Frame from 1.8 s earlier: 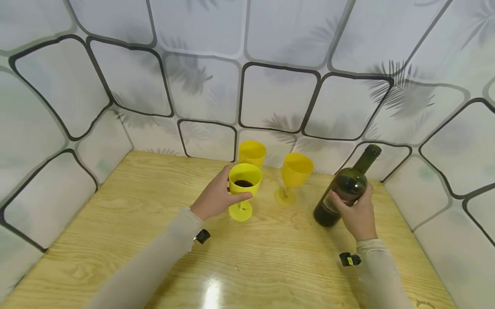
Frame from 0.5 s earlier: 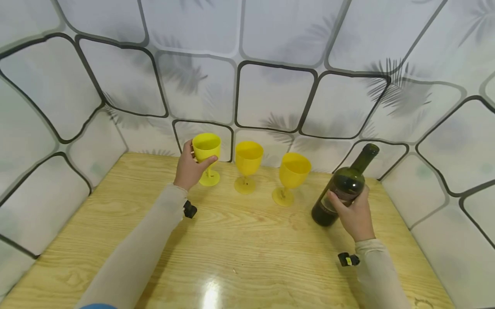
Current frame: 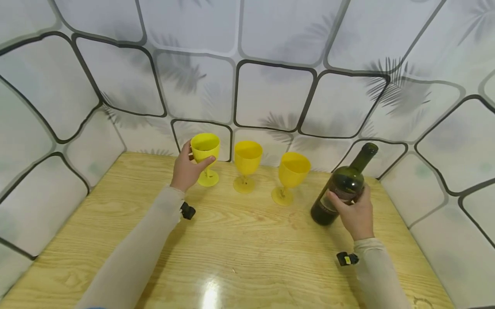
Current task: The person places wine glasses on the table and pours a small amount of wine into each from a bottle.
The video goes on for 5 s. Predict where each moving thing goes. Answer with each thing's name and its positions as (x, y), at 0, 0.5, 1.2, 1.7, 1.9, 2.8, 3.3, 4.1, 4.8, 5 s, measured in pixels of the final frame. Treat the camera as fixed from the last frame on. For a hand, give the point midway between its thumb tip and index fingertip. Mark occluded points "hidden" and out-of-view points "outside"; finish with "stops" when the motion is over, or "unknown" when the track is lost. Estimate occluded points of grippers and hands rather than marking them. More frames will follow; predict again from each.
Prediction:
golden-yellow plastic wine glass: (247, 164) (247, 164) (247, 164) (247, 164) (247, 164) (248, 163) (261, 192) (273, 201) (268, 198) (268, 198)
left hand: (205, 147) (204, 149) (189, 144) (225, 158) (237, 162) (249, 156) (264, 184) (273, 190) stops

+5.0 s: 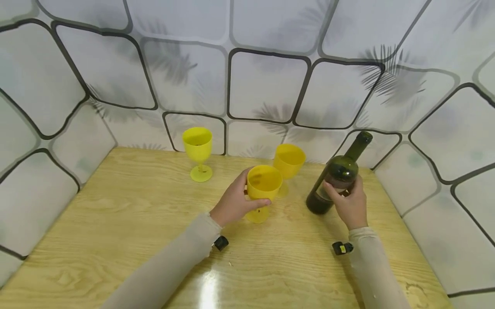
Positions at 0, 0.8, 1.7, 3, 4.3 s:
dark green wine bottle: (338, 174) (336, 177) (332, 178) (318, 182) (331, 184)
right hand: (334, 176) (333, 178) (329, 173) (318, 184) (320, 184)

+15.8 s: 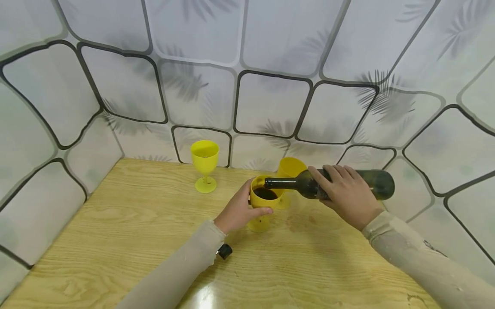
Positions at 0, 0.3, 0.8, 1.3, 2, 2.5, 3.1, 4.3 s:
dark green wine bottle: (329, 185) (327, 186) (322, 191) (303, 191) (321, 185) (331, 185) (334, 189) (339, 190)
right hand: (314, 185) (313, 186) (310, 191) (302, 193) (319, 182) (329, 182) (332, 185) (338, 186)

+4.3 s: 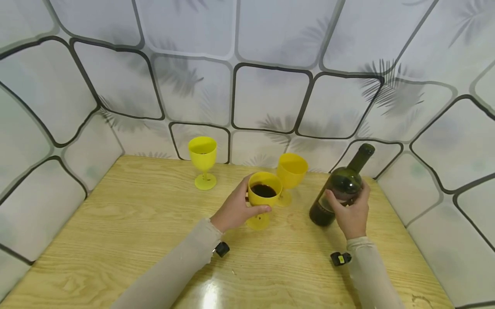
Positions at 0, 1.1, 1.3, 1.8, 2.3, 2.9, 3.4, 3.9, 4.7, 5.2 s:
golden-yellow plastic wine glass: (263, 197) (259, 187) (256, 183) (250, 169) (246, 166) stops
golden-yellow plastic wine glass: (290, 175) (290, 175) (290, 175) (290, 175) (290, 175) (290, 175) (290, 175) (290, 175) (284, 185) (265, 195)
left hand: (266, 189) (260, 178) (257, 173) (249, 159) (245, 157) (242, 162) (257, 187) (285, 173) (277, 180) (260, 189)

